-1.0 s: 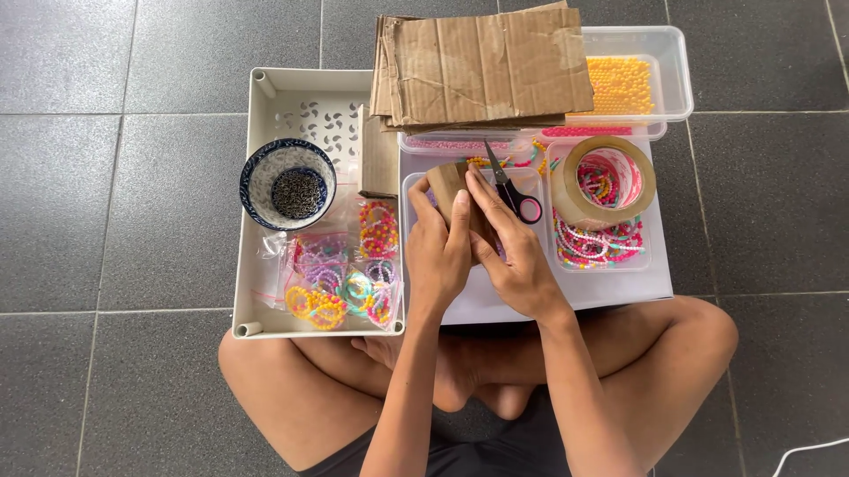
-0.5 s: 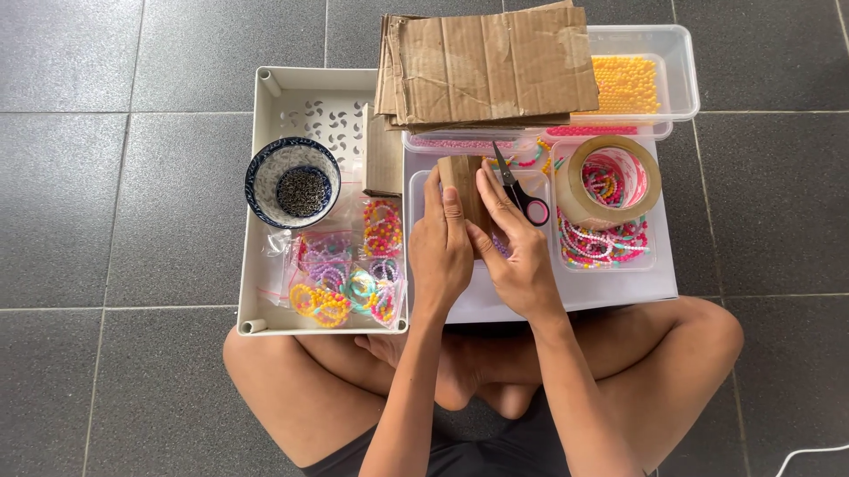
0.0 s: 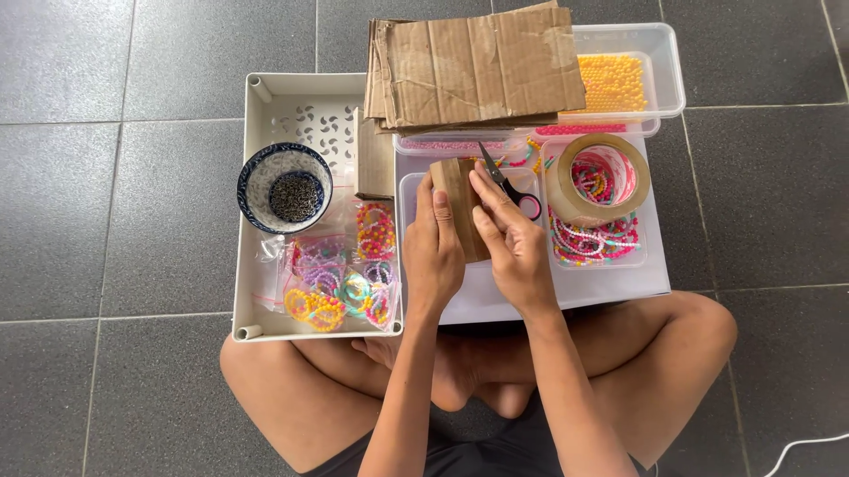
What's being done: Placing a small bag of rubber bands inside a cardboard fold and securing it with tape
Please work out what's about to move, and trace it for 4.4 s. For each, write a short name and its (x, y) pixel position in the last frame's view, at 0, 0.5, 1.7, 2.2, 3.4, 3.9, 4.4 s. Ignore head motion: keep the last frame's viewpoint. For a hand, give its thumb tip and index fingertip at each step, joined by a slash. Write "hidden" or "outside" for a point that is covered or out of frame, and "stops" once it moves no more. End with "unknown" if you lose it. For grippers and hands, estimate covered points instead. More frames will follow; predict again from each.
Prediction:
left hand: (438, 194)/(442, 167) (434, 191)/(447, 171) (445, 199)/(450, 171) (444, 208)/(445, 166) (440, 200)/(468, 188) (444, 203)/(467, 196) (446, 209)/(459, 193)
right hand: (473, 211)/(465, 174) (468, 242)/(468, 180) (477, 194)/(495, 179) (492, 181)/(487, 175) (476, 213)/(476, 188) (465, 235)/(481, 182) (471, 257)/(488, 189)

